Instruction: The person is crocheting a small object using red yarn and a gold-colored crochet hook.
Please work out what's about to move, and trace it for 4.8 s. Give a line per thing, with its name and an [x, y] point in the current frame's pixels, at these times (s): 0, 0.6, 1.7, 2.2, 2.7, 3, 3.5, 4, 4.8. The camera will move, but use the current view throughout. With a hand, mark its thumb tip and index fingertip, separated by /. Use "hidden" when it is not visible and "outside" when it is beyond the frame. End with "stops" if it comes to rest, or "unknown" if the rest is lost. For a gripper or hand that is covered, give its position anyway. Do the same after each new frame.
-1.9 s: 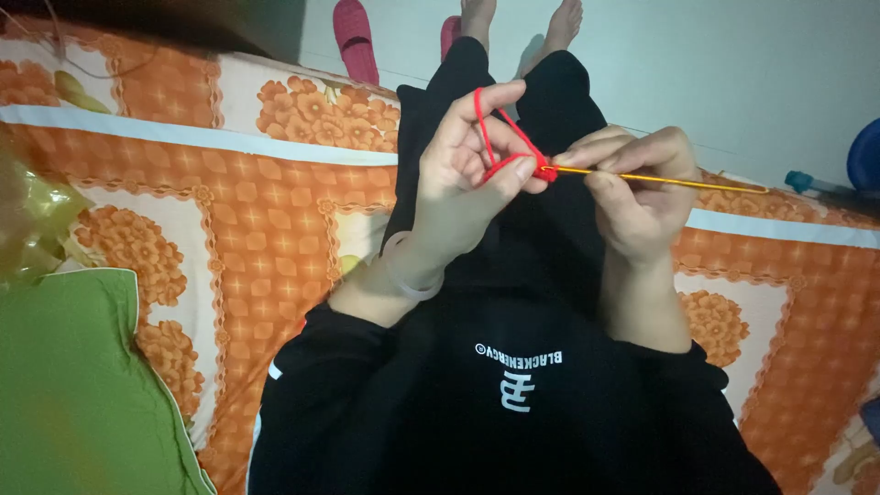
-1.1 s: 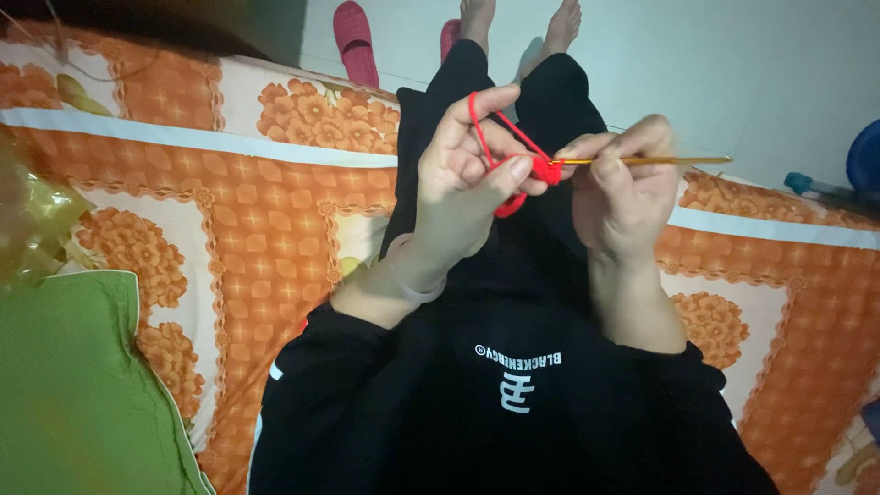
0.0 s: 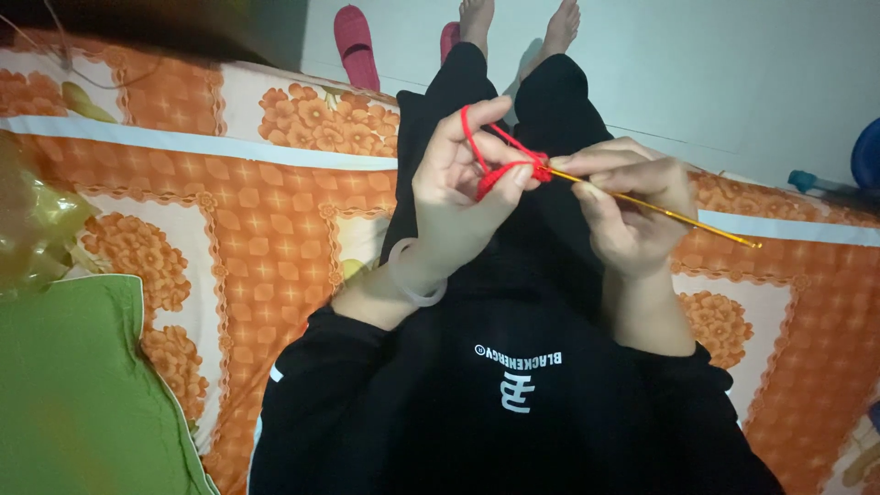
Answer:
gold crochet hook: [652, 208] [636, 219] [597, 177] [566, 176] [685, 152] [686, 149] [699, 107] [710, 108] [700, 111]
red yarn crochet piece: [520, 170] [523, 162] [494, 157] [510, 163] [549, 124] [550, 109] [583, 112] [577, 120] [573, 119]
left hand: [527, 164]/[504, 103] [522, 170]/[494, 100] [502, 151]/[468, 87] [528, 163]/[502, 91] [579, 128]/[541, 36] [574, 113]/[539, 22] [579, 116]/[560, 24] [571, 108]/[562, 26] [570, 108]/[555, 39]
right hand: [579, 180]/[599, 180] [565, 180]/[585, 186] [648, 222]/[669, 132] [578, 201]/[552, 162] [600, 141]/[615, 113] [599, 126]/[615, 122] [646, 104]/[654, 102] [646, 109]/[659, 102] [637, 115]/[645, 109]

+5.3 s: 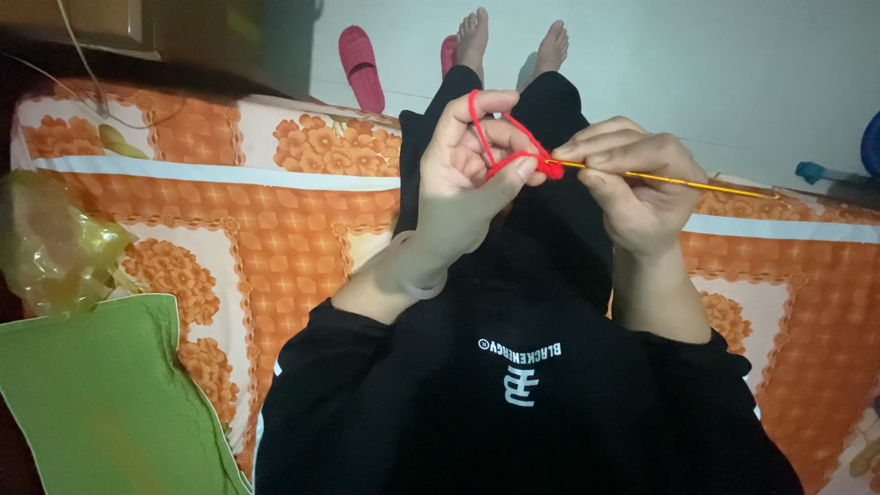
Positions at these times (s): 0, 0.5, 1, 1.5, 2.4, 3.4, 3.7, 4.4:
gold crochet hook: [663, 179] [658, 201] [639, 223] [630, 192] [640, 239] [648, 222] [650, 210] [642, 154]
left hand: [532, 163]/[513, 102] [531, 164]/[513, 103] [535, 174]/[502, 105] [537, 160]/[499, 100] [544, 172]/[521, 126] [537, 173]/[504, 91] [532, 166]/[507, 93] [536, 170]/[518, 101]
right hand: [581, 169]/[595, 163] [569, 176]/[584, 176] [558, 176]/[565, 179] [572, 161]/[580, 158] [575, 150]/[568, 156] [576, 172]/[586, 172] [573, 172]/[584, 172] [585, 153]/[596, 150]

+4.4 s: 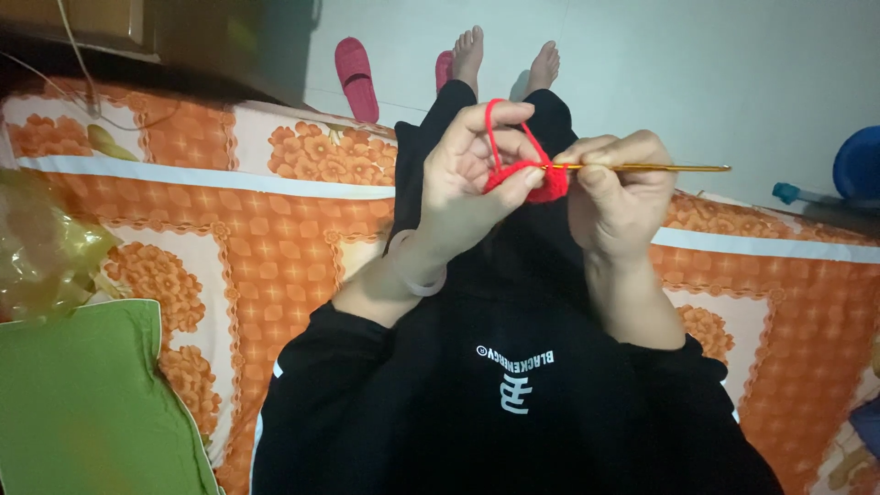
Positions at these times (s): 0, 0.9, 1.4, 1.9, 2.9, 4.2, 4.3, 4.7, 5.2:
gold crochet hook: [638, 168] [628, 160] [628, 182] [632, 183] [595, 147] [596, 145] [600, 152] [616, 164] [633, 174]
red yarn crochet piece: [539, 180] [551, 177] [536, 170] [539, 176] [541, 162] [536, 160] [532, 166] [525, 170] [522, 174]
left hand: [539, 180]/[524, 114] [540, 174]/[539, 117] [555, 172]/[536, 105] [561, 169]/[541, 113] [538, 154]/[531, 139] [540, 155]/[526, 118] [540, 160]/[522, 113] [537, 165]/[518, 102] [535, 177]/[518, 109]
right hand: [584, 165]/[594, 163] [591, 161]/[594, 157] [573, 163]/[583, 164] [579, 168]/[589, 166] [580, 142]/[561, 140] [573, 136]/[565, 151] [576, 146]/[578, 153] [570, 155]/[584, 157] [576, 160]/[589, 161]

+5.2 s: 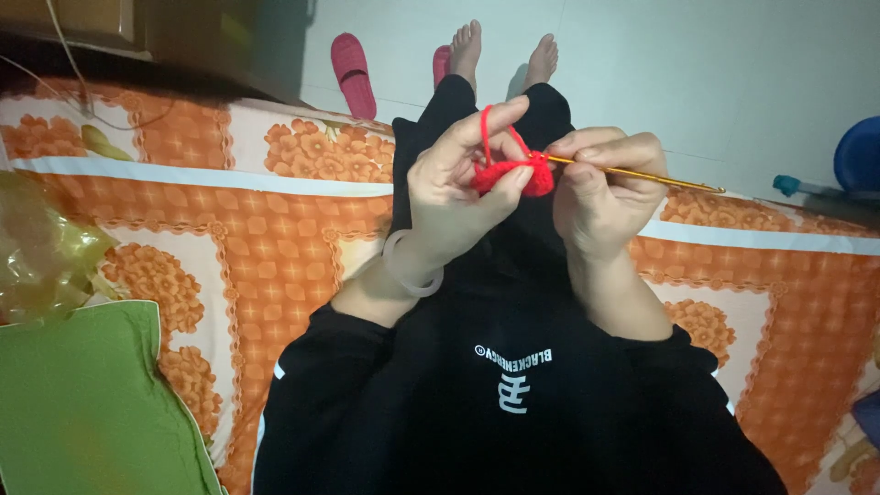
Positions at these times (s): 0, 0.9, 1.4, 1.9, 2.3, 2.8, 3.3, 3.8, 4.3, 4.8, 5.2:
gold crochet hook: [633, 173] [647, 176] [638, 157] [602, 144] [621, 162] [619, 173] [629, 145] [640, 139] [636, 133] [674, 156] [660, 165]
red yarn crochet piece: [520, 175] [512, 188] [502, 203] [507, 175] [531, 175] [525, 178] [551, 172] [550, 180] [571, 179] [585, 203] [562, 216]
left hand: [533, 178]/[515, 109] [521, 183]/[532, 114] [508, 185]/[550, 135] [532, 171]/[538, 114] [542, 175]/[535, 114] [550, 184]/[548, 127] [527, 192]/[539, 137] [477, 217]/[512, 170] [477, 200]/[517, 171] [503, 263]/[550, 232] [511, 179]/[521, 131]
right hand: [574, 160]/[587, 160] [578, 172]/[586, 169] [570, 170]/[573, 165] [567, 152]/[569, 151] [571, 153]/[589, 156] [557, 164]/[577, 164] [593, 145]/[601, 144] [608, 143]/[614, 143] [620, 144]/[619, 139] [649, 176]/[648, 167] [630, 186]/[627, 174]

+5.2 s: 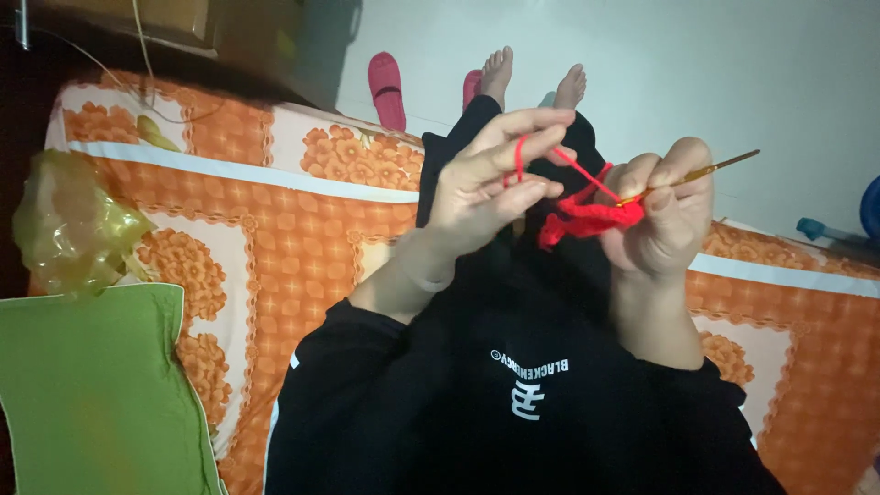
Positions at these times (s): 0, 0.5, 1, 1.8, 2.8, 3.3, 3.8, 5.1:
gold crochet hook: [689, 177] [685, 191] [687, 207] [672, 187] [681, 186] [686, 202] [671, 231] [638, 252]
red yarn crochet piece: [591, 220] [582, 220] [580, 201] [575, 181] [565, 181] [561, 179] [554, 179] [566, 181]
left hand: [544, 182]/[559, 136] [569, 198]/[576, 119] [584, 205]/[577, 110] [572, 175]/[559, 96] [563, 172]/[557, 101] [564, 173]/[555, 102] [567, 177]/[545, 106] [589, 185]/[563, 128]
right hand: [659, 195]/[656, 185] [633, 195]/[649, 191] [626, 192]/[644, 194] [620, 177]/[632, 174] [620, 181]/[630, 175] [608, 184]/[626, 182] [597, 187]/[613, 191] [591, 177]/[597, 187]

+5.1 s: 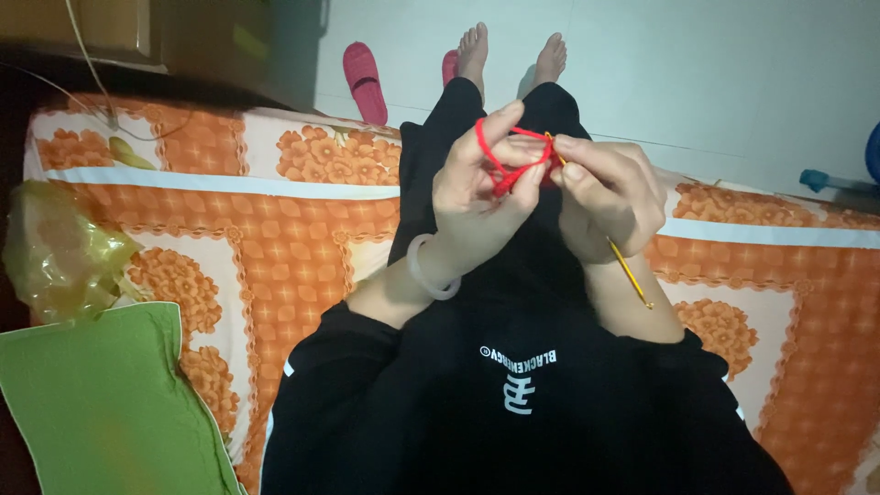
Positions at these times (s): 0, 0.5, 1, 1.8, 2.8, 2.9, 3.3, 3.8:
gold crochet hook: [605, 234] [653, 209] [654, 172] [605, 150] [629, 199] [631, 194] [628, 202] [703, 155]
red yarn crochet piece: [525, 166] [533, 181] [534, 195] [545, 179] [535, 175] [535, 177] [526, 174] [602, 160]
left hand: [550, 168]/[515, 111] [528, 173]/[518, 100] [529, 173]/[529, 96] [532, 169]/[526, 106] [557, 178]/[537, 110] [558, 185]/[532, 117] [550, 181]/[537, 118] [522, 235]/[553, 223]
right hand: [551, 160]/[556, 170] [573, 180]/[588, 177] [592, 176]/[599, 170] [588, 153]/[587, 149] [571, 170]/[590, 169] [563, 166]/[587, 168] [555, 168]/[574, 170] [662, 137]/[677, 139]

